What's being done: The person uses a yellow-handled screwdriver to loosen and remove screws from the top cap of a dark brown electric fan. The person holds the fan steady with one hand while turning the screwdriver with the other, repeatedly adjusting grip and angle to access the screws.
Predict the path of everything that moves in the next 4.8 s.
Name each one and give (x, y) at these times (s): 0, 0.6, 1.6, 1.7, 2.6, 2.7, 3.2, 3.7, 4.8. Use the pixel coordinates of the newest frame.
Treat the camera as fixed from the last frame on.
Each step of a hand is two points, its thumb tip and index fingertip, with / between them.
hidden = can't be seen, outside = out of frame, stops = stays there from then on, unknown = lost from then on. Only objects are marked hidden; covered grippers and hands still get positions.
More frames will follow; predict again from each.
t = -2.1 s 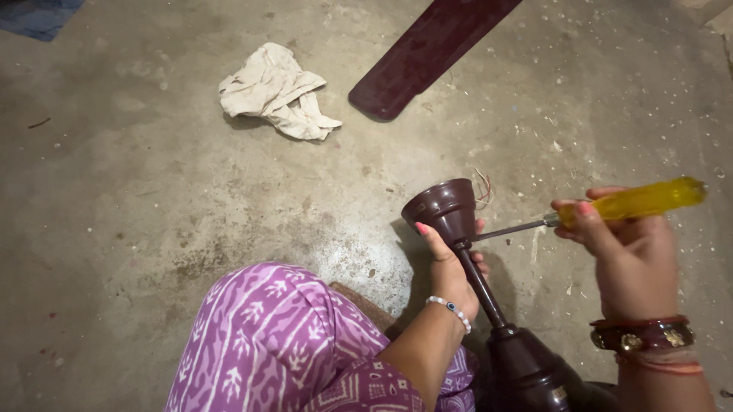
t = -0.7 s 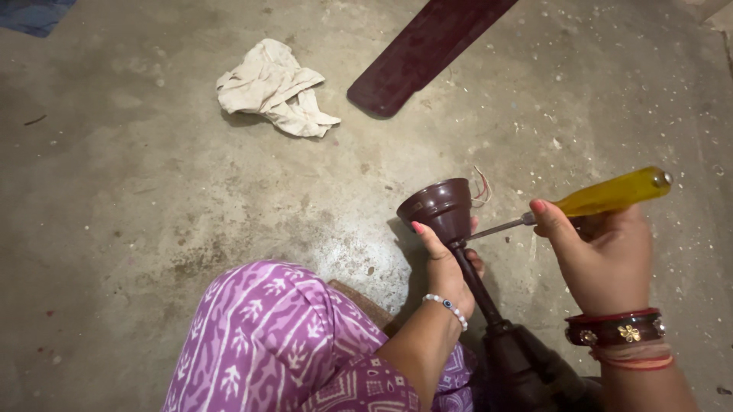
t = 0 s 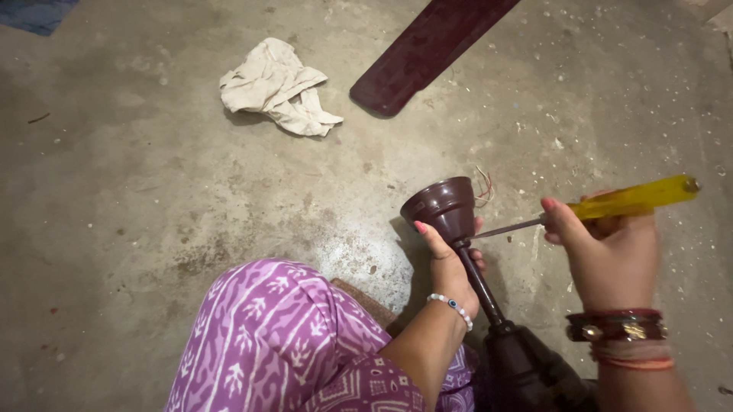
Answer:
yellow-handled screwdriver: (586, 209) (588, 209) (590, 207) (589, 206) (577, 206) (561, 214) (659, 223) (585, 263) (580, 280)
right hand: (551, 205)/(580, 202) (563, 213)/(582, 193) (563, 198)/(583, 196) (559, 199)/(581, 196) (545, 188)/(559, 209) (521, 197)/(547, 224) (707, 191)/(692, 216) (618, 257)/(637, 258) (593, 291)/(567, 263)

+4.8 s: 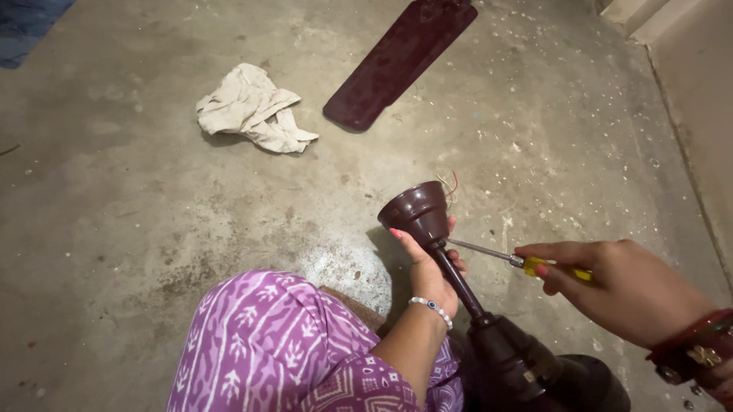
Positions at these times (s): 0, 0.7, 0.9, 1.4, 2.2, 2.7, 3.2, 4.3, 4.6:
yellow-handled screwdriver: (534, 265) (529, 259) (527, 259) (512, 240) (512, 253) (518, 247) (518, 246) (503, 259) (513, 253)
left hand: (390, 231)/(452, 223) (389, 233)/(453, 224) (389, 233)/(453, 224) (388, 230)/(442, 226) (383, 232)/(443, 226) (385, 235)/(449, 228) (384, 233)/(436, 229) (385, 237)/(444, 226) (381, 238)/(440, 224)
right hand: (545, 274)/(522, 252) (539, 264)/(520, 250) (538, 262)/(518, 248) (518, 242)/(501, 236) (514, 255)/(517, 247) (516, 262)/(509, 247) (518, 260)/(515, 245) (494, 244)/(499, 274) (498, 240)/(495, 272)

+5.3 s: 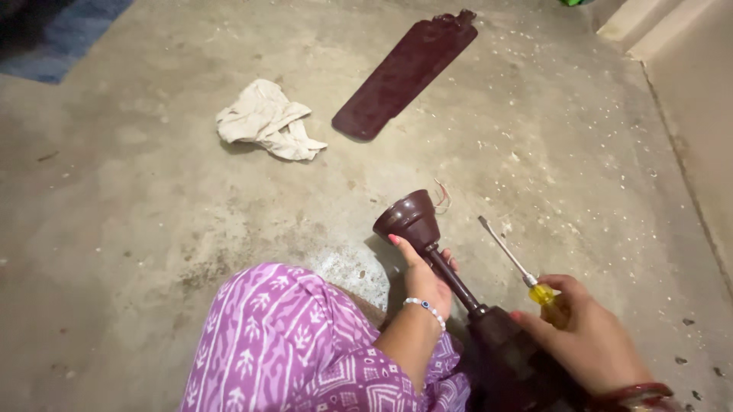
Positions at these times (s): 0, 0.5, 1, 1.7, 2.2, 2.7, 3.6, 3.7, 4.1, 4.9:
yellow-handled screwdriver: (533, 283) (542, 278) (538, 279) (513, 279) (504, 272) (503, 246) (504, 246) (501, 241) (496, 248) (503, 268)
dark brown fan body with rod and cap: (475, 308) (479, 312) (487, 311) (466, 303) (461, 304) (462, 301) (469, 307) stops
left hand: (391, 238)/(433, 245) (393, 241)/(405, 258) (431, 219)/(400, 186) (425, 228)/(408, 217) (422, 229)/(405, 220) (425, 227)/(404, 222) (395, 223)/(392, 228) (392, 230)/(391, 233) (392, 239)/(396, 238) (392, 237)/(396, 237)
right hand: (514, 312)/(542, 285) (538, 309)/(558, 282) (539, 301)/(551, 282) (513, 294)/(508, 267) (509, 288)/(500, 266) (524, 255)/(493, 242) (520, 258)/(494, 241) (520, 249)/(491, 238) (530, 255)/(492, 245) (486, 249)/(493, 283)

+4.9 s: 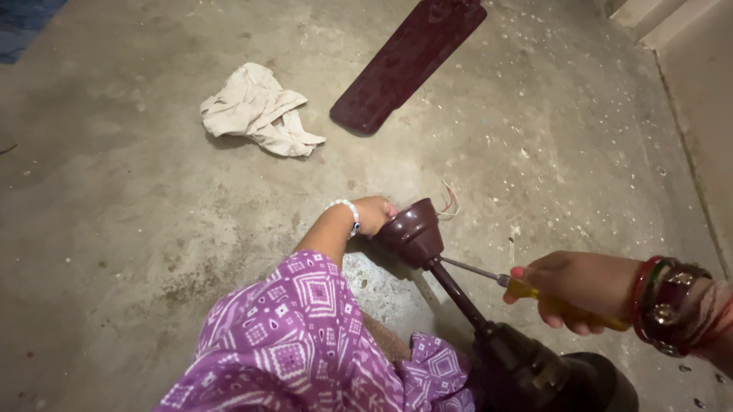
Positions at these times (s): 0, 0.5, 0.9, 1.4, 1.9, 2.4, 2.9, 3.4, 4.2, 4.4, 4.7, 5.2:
yellow-handled screwdriver: (526, 288) (525, 284) (514, 287) (513, 287) (514, 287) (509, 275) (370, 271) (398, 246) (523, 245) (523, 248) (523, 247) (513, 233)
right hand: (507, 266)/(511, 300) (521, 288)/(525, 284) (518, 285)/(521, 289) (500, 284)/(504, 286) (501, 284)/(508, 291) (559, 278)/(548, 257) (413, 311)/(415, 255) (387, 255)/(403, 242) (525, 236)/(548, 235) (519, 236)/(542, 233) (519, 238)/(544, 231) (542, 237)/(564, 191)

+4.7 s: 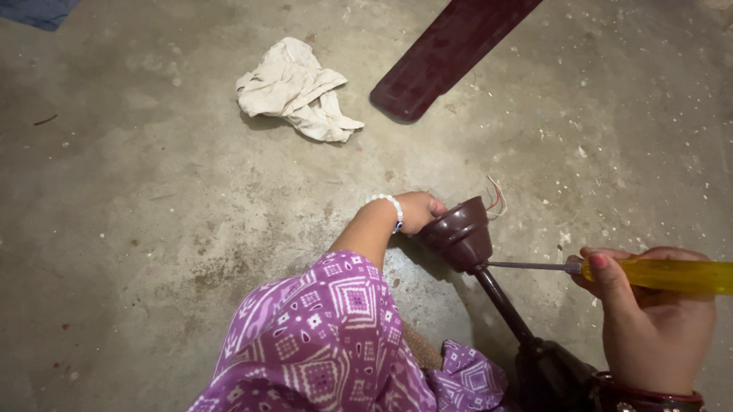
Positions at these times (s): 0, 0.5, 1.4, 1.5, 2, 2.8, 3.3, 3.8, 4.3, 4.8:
yellow-handled screwdriver: (612, 271) (603, 254) (586, 286) (579, 282) (591, 268) (597, 305) (585, 295) (570, 273) (546, 349) (607, 315)
right hand: (605, 258)/(639, 254) (641, 264)/(678, 209) (589, 296)/(573, 284) (583, 290)/(589, 285) (609, 253)/(617, 272) (613, 330)/(585, 290) (592, 317)/(565, 288) (570, 271)/(569, 274) (547, 333)/(538, 342) (623, 333)/(602, 295)

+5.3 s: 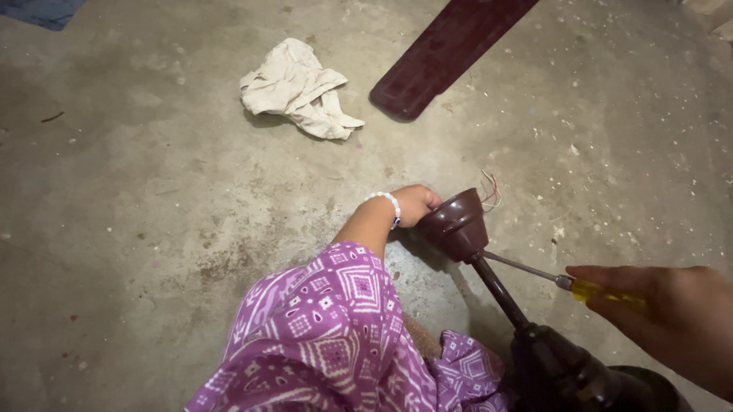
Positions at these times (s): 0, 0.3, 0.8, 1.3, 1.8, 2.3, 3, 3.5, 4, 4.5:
yellow-handled screwdriver: (581, 288) (578, 287) (576, 286) (542, 259) (581, 257) (590, 276) (591, 286) (589, 284) (589, 280) (572, 277)
right hand: (588, 302)/(574, 274) (583, 301)/(570, 275) (572, 296)/(560, 273) (539, 266)/(553, 277) (579, 248)/(588, 269) (613, 294)/(602, 273) (646, 290)/(630, 279) (644, 282)/(629, 277) (648, 276)/(632, 272) (582, 295)/(576, 262)

